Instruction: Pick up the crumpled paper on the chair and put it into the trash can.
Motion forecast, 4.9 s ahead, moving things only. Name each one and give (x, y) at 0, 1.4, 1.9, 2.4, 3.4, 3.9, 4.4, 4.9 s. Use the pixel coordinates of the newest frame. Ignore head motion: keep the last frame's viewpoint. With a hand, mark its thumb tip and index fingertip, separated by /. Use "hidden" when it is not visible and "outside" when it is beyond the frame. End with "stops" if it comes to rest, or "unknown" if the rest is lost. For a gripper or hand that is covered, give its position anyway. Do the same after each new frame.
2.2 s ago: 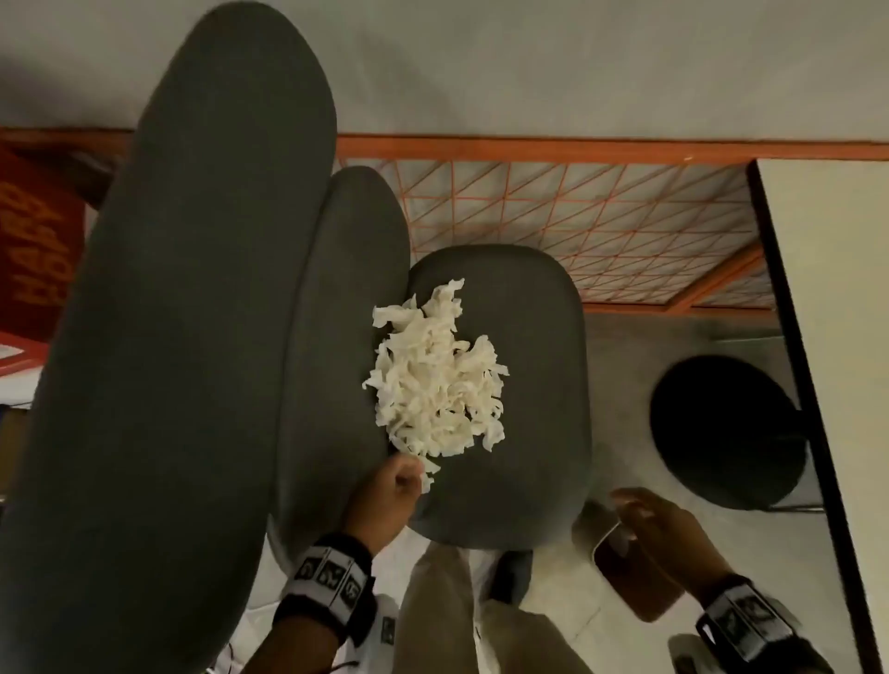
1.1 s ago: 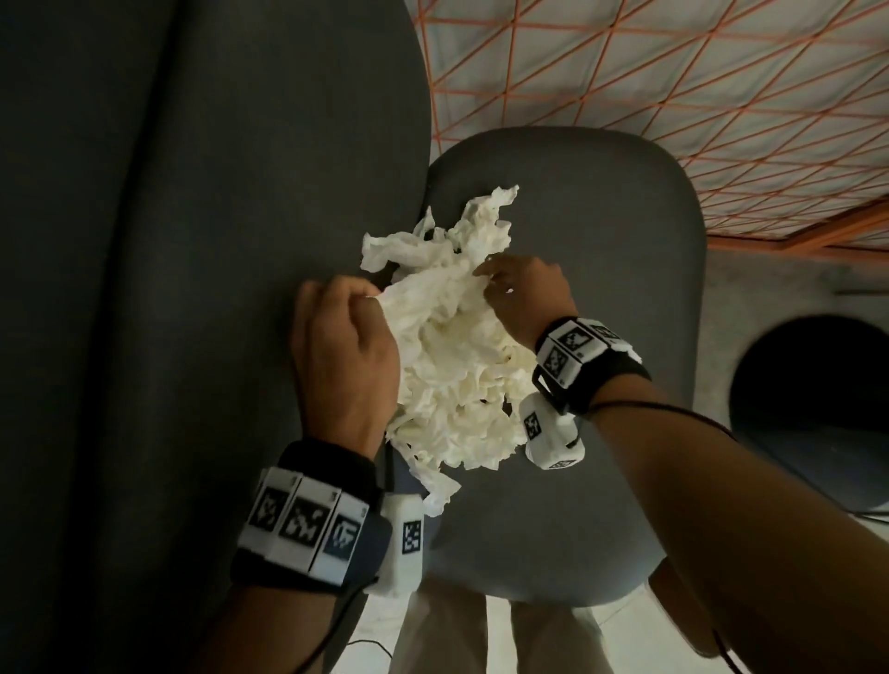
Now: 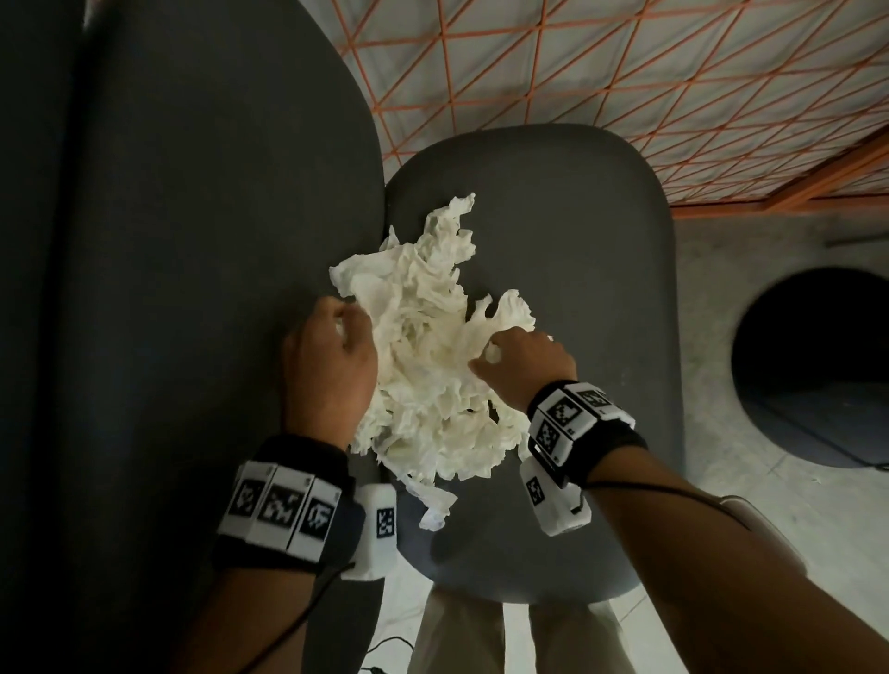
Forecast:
crumpled white paper wad: (342, 325) (334, 295) (377, 286) (429, 318) (430, 321) (534, 348) (490, 308) (492, 391)
crumpled white paper wad: (493, 353) (507, 355) (588, 314) (497, 333) (599, 377) (627, 393) (632, 428) (625, 462)
left hand: (354, 303)/(359, 316) (353, 268)/(357, 284) (394, 276)/(402, 264) (436, 321)/(432, 317) (507, 326)/(468, 303) (552, 351)/(550, 330) (539, 304)/(515, 299) (568, 419)/(545, 406)
right hand: (469, 358)/(488, 357) (509, 367)/(494, 359) (573, 303)/(568, 309) (482, 341)/(493, 315) (611, 333)/(614, 314) (650, 382)/(654, 361) (657, 398)/(665, 386) (662, 453)/(678, 447)

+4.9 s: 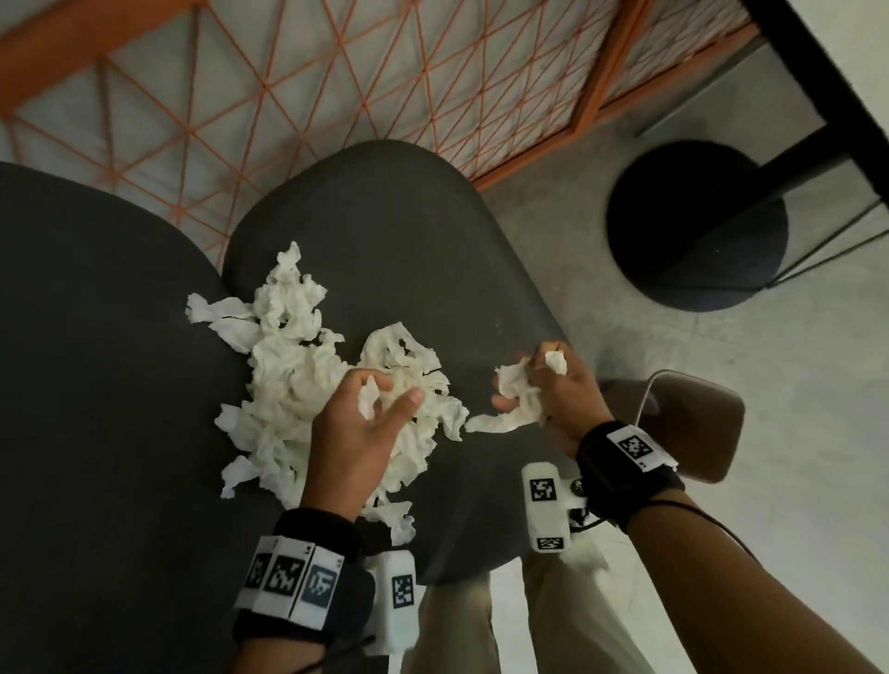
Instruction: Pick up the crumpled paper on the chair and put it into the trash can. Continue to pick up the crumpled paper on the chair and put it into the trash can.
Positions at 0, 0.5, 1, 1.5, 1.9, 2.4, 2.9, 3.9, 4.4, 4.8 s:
crumpled white paper wad: (369, 397) (535, 463) (661, 460) (680, 428) (665, 425) (655, 421) (655, 421) hidden hidden hidden
crumpled white paper wad: (520, 395) (635, 493) (715, 503) (716, 436) (676, 439) (658, 421) (658, 421) hidden hidden hidden
crumpled white paper wad: hidden hidden hidden hidden hidden hidden hidden (229, 432) (320, 391) (222, 386)
crumpled white paper wad: hidden hidden hidden hidden hidden hidden hidden (432, 360) (449, 388) (450, 408)
left hand: (415, 389)/(395, 389) (570, 453)/(587, 454) (689, 489)/(704, 474) (694, 451)/(713, 420) (676, 452)/(693, 414) (678, 491)/(685, 467) (420, 452)/(417, 429) (246, 407)/(251, 436) (335, 396)/(325, 382) (237, 359)/(248, 378)
right hand: (528, 373)/(531, 363) (682, 417)/(652, 441) (731, 501)/(737, 504) (717, 442)/(739, 438) (700, 450)/(714, 433) (679, 498)/(674, 484) (505, 424)/(492, 416) (439, 366)/(448, 379) (438, 376)/(440, 376) (440, 410)/(452, 405)

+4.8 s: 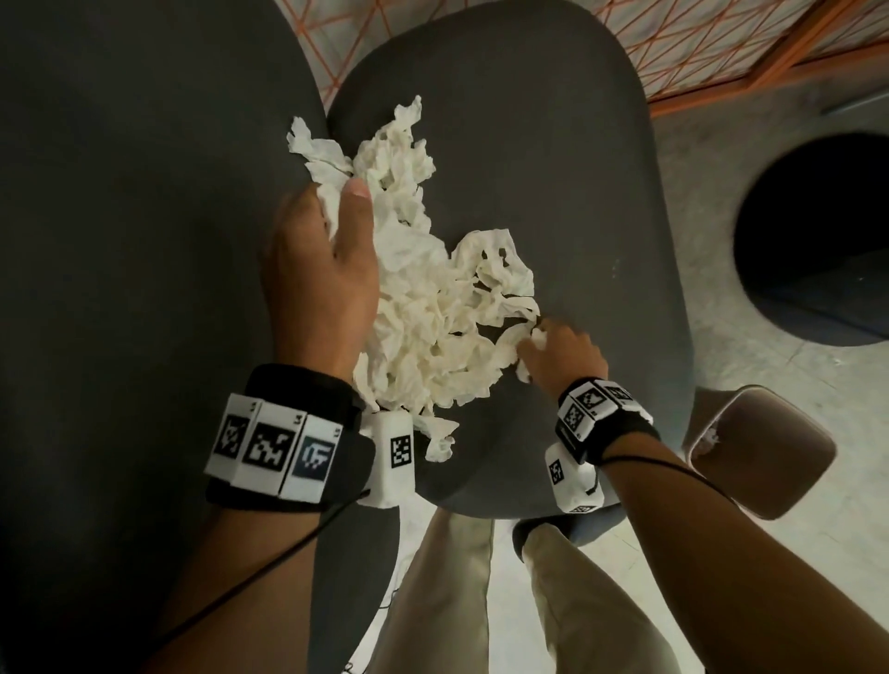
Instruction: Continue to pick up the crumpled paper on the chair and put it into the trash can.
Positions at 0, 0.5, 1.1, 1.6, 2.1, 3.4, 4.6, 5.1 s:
crumpled white paper wad: (331, 208) (502, 247) (409, 236) (437, 236) (520, 328) (772, 477) (722, 437) (722, 437)
crumpled white paper wad: (532, 342) (571, 318) (519, 293) (521, 310) (592, 344) (773, 539) (726, 441) (726, 441)
left hand: (359, 178)/(358, 213) (508, 252)/(504, 228) (444, 224)/(426, 227) (471, 235)/(454, 222) (522, 329)/(510, 314) (805, 500)/(826, 523) (779, 519)/(780, 510) (497, 409)/(500, 389)
right hand: (523, 339)/(533, 340) (570, 284)/(565, 276) (501, 283)/(508, 272) (543, 308)/(531, 292) (611, 314)/(601, 318) (846, 556)/(813, 535) (780, 549)/(778, 529) (611, 423)/(596, 408)

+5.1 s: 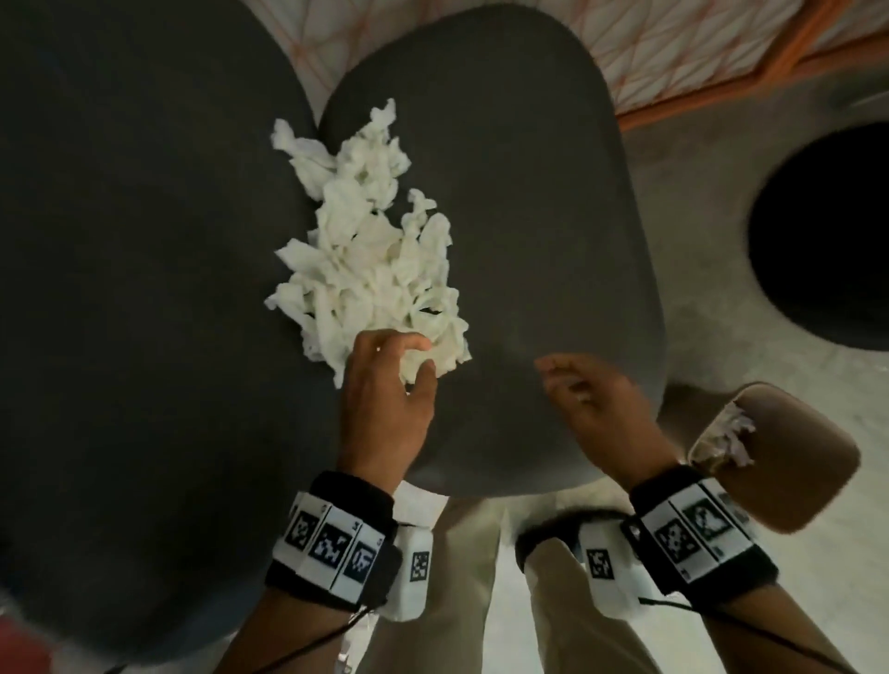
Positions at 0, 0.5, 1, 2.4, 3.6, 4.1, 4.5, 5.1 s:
crumpled white paper wad: hidden (346, 327) (313, 343) (331, 289) (392, 249) (304, 270) (394, 259) (691, 427)
crumpled white paper wad: hidden hidden (437, 234) (431, 206) (468, 263) (494, 260) (563, 306) (737, 489)
left hand: (433, 366)/(434, 345) (330, 343)/(321, 302) (284, 309)/(273, 343) (302, 252)/(322, 290) (379, 229)/(371, 225) (285, 252)/(278, 235) (392, 220)/(397, 239) (777, 412)/(737, 447)
right hand: (554, 387)/(537, 371) (356, 291)/(372, 254) (378, 222)/(388, 246) (382, 194)/(400, 217) (407, 235)/(420, 260) (437, 226)/(444, 235) (548, 258)/(539, 240) (800, 462)/(815, 450)

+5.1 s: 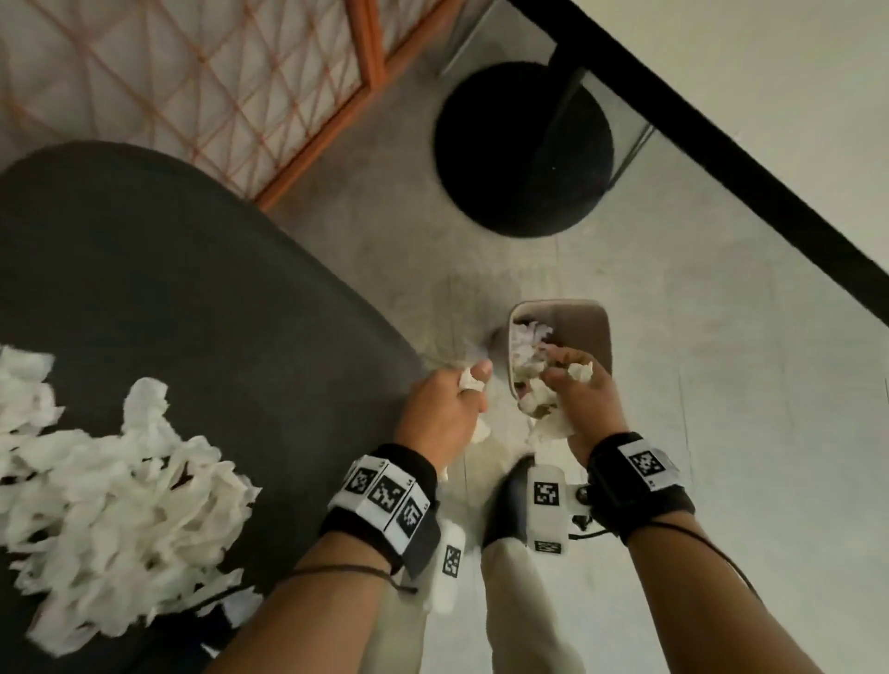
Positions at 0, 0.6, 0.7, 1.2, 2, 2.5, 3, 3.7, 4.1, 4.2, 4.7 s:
crumpled white paper wad: (474, 396) (559, 345) (565, 337) (537, 357) (537, 357) hidden hidden hidden hidden hidden hidden
crumpled white paper wad: (550, 400) (573, 375) (576, 363) (547, 357) (547, 357) hidden hidden hidden hidden hidden hidden
crumpled white paper wad: hidden hidden hidden hidden hidden hidden outside (77, 523) outside outside (95, 455)
crumpled white paper wad: hidden hidden hidden hidden hidden hidden (124, 444) (177, 457) (186, 409) (189, 404) (191, 404)
left hand: (489, 360)/(484, 407) (563, 368)/(582, 345) (570, 356)/(588, 332) (554, 388)/(561, 365) (280, 547)/(274, 520) (109, 590)/(78, 569) outside (84, 522)/(79, 522) outside outside (84, 469)/(88, 449)
right hand: (542, 372)/(542, 357) (609, 371)/(613, 356) (610, 373)/(617, 351) (597, 394)/(594, 357) (352, 487)/(330, 486) (151, 546)/(135, 518) (100, 459)/(158, 467) (174, 480)/(168, 456) (198, 438)/(210, 437) (202, 418)/(214, 421) (221, 455)/(183, 441)

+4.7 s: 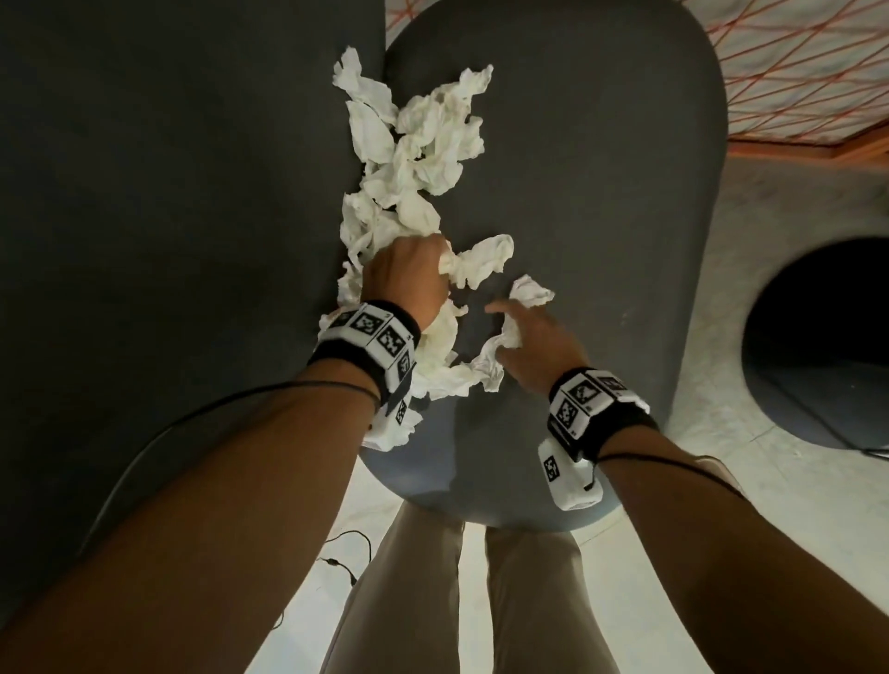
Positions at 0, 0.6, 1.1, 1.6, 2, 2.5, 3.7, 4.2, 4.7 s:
crumpled white paper wad: (447, 264) (314, 274) (456, 316) (399, 315) (440, 280) (367, 322) (318, 373) (349, 332) (358, 366)
crumpled white paper wad: (522, 300) (525, 270) (503, 258) (503, 262) (500, 256) (486, 203) (473, 259) (403, 301) (464, 304)
left hand: (437, 268)/(445, 252) (353, 268)/(346, 267) (456, 328)/(445, 312) (430, 296)/(408, 332) (441, 288)/(432, 278) (388, 327)/(394, 308) (331, 374)/(338, 359) (360, 344)/(322, 303) (371, 351)/(365, 358)
right hand: (500, 354)/(486, 312) (533, 277)/(526, 275) (492, 263)/(507, 266) (488, 275)/(491, 251) (486, 256)/(495, 266) (468, 215)/(465, 200) (457, 260)/(450, 258) (383, 307)/(391, 295) (433, 282)/(458, 323)

